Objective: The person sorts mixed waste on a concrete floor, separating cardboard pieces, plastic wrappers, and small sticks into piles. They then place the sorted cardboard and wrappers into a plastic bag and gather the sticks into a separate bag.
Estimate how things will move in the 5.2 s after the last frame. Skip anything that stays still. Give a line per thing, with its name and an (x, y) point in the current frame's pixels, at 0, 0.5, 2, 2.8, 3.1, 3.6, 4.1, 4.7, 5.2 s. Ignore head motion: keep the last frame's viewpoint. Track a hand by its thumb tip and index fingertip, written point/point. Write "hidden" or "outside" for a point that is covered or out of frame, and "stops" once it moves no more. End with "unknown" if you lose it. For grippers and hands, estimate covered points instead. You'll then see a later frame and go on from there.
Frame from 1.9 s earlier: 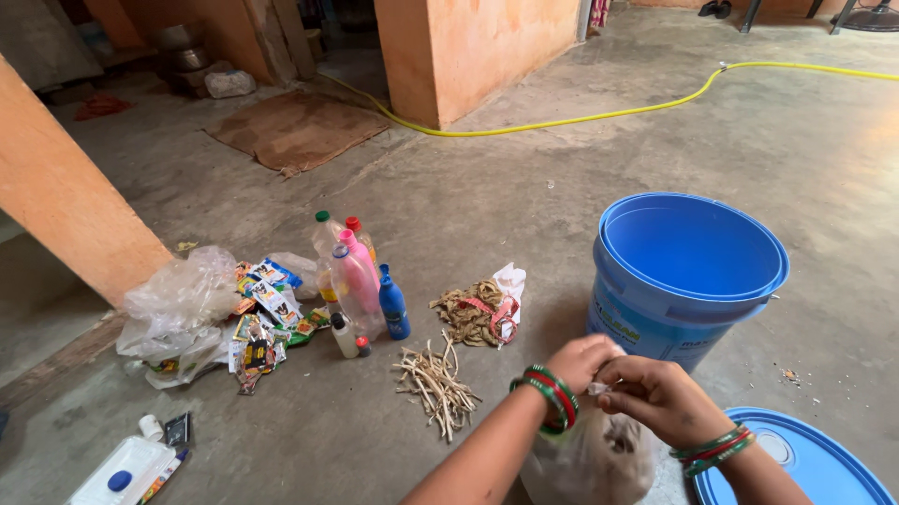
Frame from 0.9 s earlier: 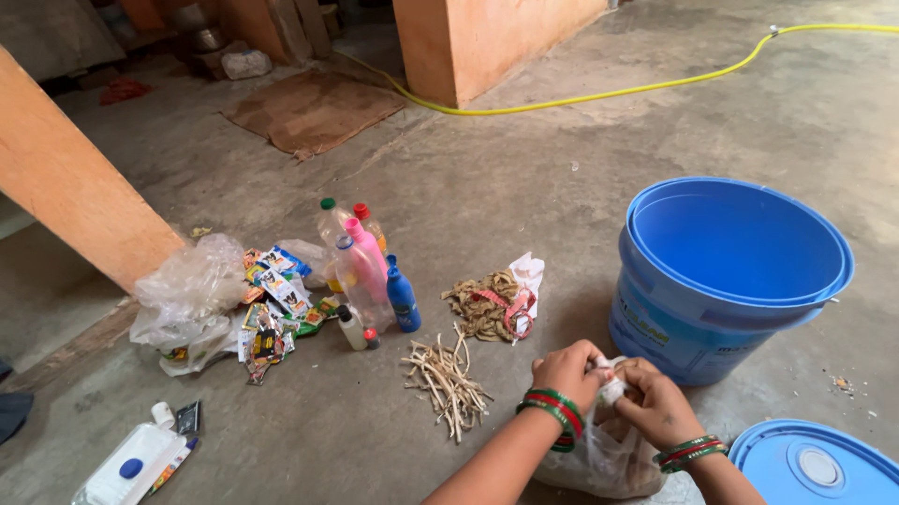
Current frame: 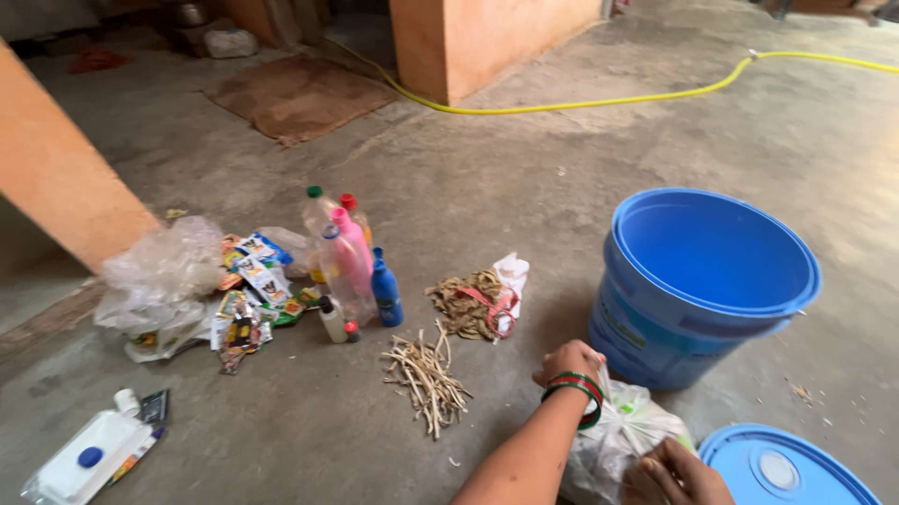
filled white plastic bag: (622, 439) hidden hidden (591, 434) stops
small clear plastic bag: hidden hidden (188, 274) (337, 391) (330, 387) (320, 413) (327, 406) (329, 408) (341, 397)
bunch of small pale sticks: (427, 379) (427, 379) (427, 379) (427, 379) (427, 379) (427, 379) (427, 379) (433, 369) (461, 331)
left hand: (600, 355)/(597, 357) (539, 336)/(542, 323) (162, 248)/(166, 246) (317, 357)/(318, 335) (299, 373)/(314, 373) (299, 378)/(307, 374) (308, 388)/(322, 373) (314, 388)/(331, 380) (335, 390)/(352, 361)
right hand: (647, 459)/(653, 461) (553, 348)/(553, 314) (233, 289)/(232, 275) (385, 397)/(396, 384) (324, 419)/(330, 393) (331, 430)/(341, 425) (426, 378)/(445, 372) (445, 386)/(454, 385) (455, 339)/(451, 338)

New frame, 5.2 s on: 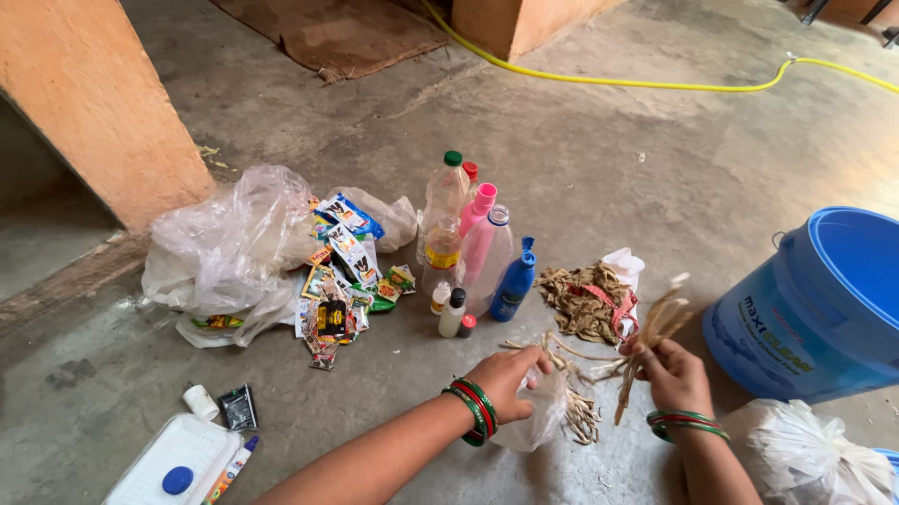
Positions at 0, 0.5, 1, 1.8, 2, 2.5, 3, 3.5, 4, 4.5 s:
small clear plastic bag: (534, 411) (502, 370) (488, 391) (481, 401) (488, 417) (491, 416) (504, 419) (513, 422) (490, 421) (519, 409)
bunch of small pale sticks: (649, 341) (559, 351) (506, 405) (482, 411) (481, 425) (486, 422) (498, 431) (504, 432) hidden hidden
bunch of small pale sticks: (576, 400) (576, 400) (576, 400) (576, 400) (576, 400) (538, 375) (545, 374) (582, 364) (477, 404) (488, 411)
left hand: (524, 402)/(541, 369) (512, 401)/(511, 329) (476, 378)/(476, 301) (451, 404)/(482, 366) (449, 404)/(489, 365) (461, 421)/(495, 368) (493, 422)/(512, 359) (493, 428)/(510, 345) (486, 416)/(472, 321) (488, 417)/(508, 358)
right hand: (637, 348)/(626, 345) (562, 346)/(556, 344) (508, 401)/(501, 394) (495, 416)/(493, 407) (539, 375)/(527, 359) (550, 391)/(579, 378) (572, 395)/(576, 392) (587, 387)/(575, 383) (507, 414)/(507, 399) (507, 423)/(514, 417)

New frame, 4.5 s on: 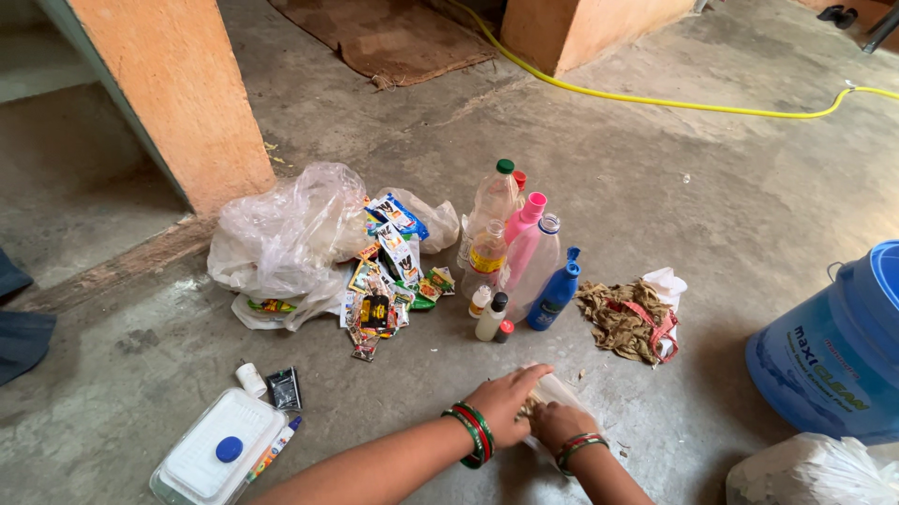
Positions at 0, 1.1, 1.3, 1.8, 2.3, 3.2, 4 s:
small clear plastic bag: (555, 411) (532, 429) (532, 425) (540, 433) (535, 438) (511, 432) (538, 433)
bunch of small pale sticks: (534, 407) (533, 404) (534, 397) (542, 434) (520, 422) (506, 433) (516, 448)
left hand: (523, 417)/(546, 359) (511, 388)/(532, 381) (514, 387)/(525, 377) (517, 383)/(529, 349) (515, 387)/(529, 355) (499, 385)/(528, 353) (503, 370)/(499, 364)
right hand: (535, 426)/(542, 421) (569, 382)/(569, 354) (571, 409)/(559, 368) (579, 391)/(575, 389) (578, 371)/(576, 355) (535, 423)/(523, 405) (595, 466)/(591, 452)

